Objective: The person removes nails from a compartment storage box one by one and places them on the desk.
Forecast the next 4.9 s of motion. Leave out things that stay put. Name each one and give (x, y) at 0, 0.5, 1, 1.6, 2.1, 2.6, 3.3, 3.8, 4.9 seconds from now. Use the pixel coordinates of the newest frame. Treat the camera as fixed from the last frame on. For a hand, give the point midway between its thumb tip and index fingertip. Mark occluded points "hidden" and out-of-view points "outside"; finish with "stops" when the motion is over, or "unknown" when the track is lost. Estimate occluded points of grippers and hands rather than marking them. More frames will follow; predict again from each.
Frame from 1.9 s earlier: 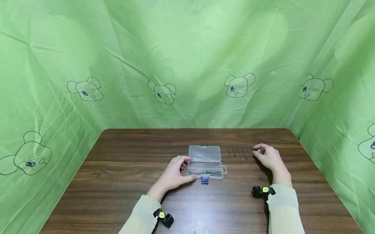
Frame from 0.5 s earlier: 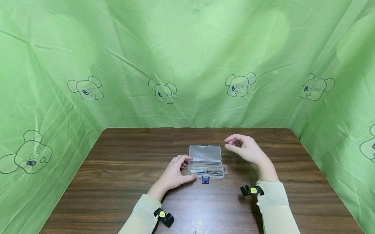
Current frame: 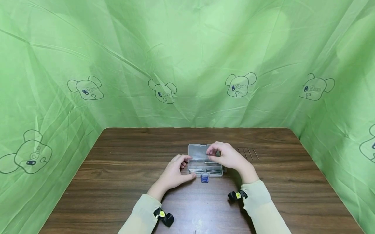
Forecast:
thin metal nail: hidden hidden hidden hidden hidden hidden hidden (209, 157) (260, 133)
right hand: (207, 158) (206, 162) (206, 163) (206, 164) (205, 164) (206, 164) (207, 165) (209, 159) (261, 133)

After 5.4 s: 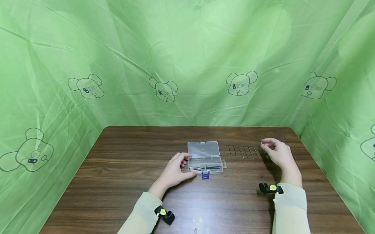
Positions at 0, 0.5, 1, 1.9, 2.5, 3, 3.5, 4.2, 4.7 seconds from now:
thin metal nail: (262, 144) (261, 152) stops
right hand: (262, 144) (262, 151) (261, 152) (219, 144) (193, 163) (193, 171) stops

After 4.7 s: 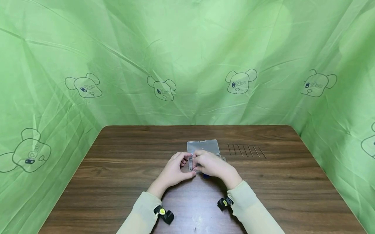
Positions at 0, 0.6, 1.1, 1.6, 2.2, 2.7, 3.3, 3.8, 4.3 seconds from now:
thin metal nail: hidden (196, 162) (218, 143) (235, 136) (273, 138) (269, 151) stops
right hand: (194, 171) (196, 164) (217, 145) (236, 136) (275, 137) (269, 148) (265, 150) (261, 143) (224, 138)

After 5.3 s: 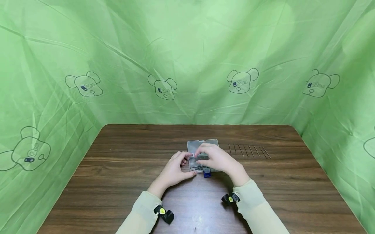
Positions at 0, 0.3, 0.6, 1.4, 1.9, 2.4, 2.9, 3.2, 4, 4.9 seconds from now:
thin metal nail: hidden hidden hidden hidden hidden hidden hidden hidden (200, 157) (209, 149)
right hand: (195, 161) (194, 165) (195, 165) (195, 169) (193, 170) (194, 171) (195, 171) (195, 170) (198, 159) (208, 150)

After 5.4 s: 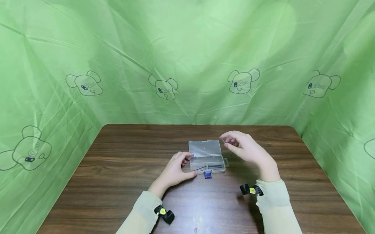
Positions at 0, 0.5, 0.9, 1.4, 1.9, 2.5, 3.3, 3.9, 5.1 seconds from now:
thin metal nail: (224, 142) (235, 139) (237, 145) (238, 159) (236, 163) hidden hidden hidden hidden
right hand: (223, 142) (234, 140) (237, 145) (237, 158) (235, 162) (217, 159) (200, 168) stops

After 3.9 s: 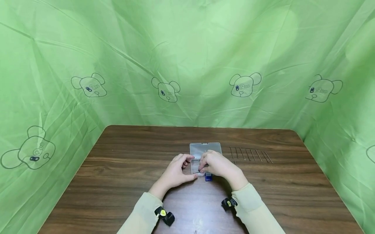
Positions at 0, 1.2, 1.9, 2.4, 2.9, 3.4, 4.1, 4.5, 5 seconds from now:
thin metal nail: hidden hidden hidden hidden hidden hidden (203, 158) (219, 153) (240, 153)
right hand: (200, 172) (200, 172) (199, 171) (200, 172) (200, 172) (199, 171) (201, 160) (217, 153) (241, 154)

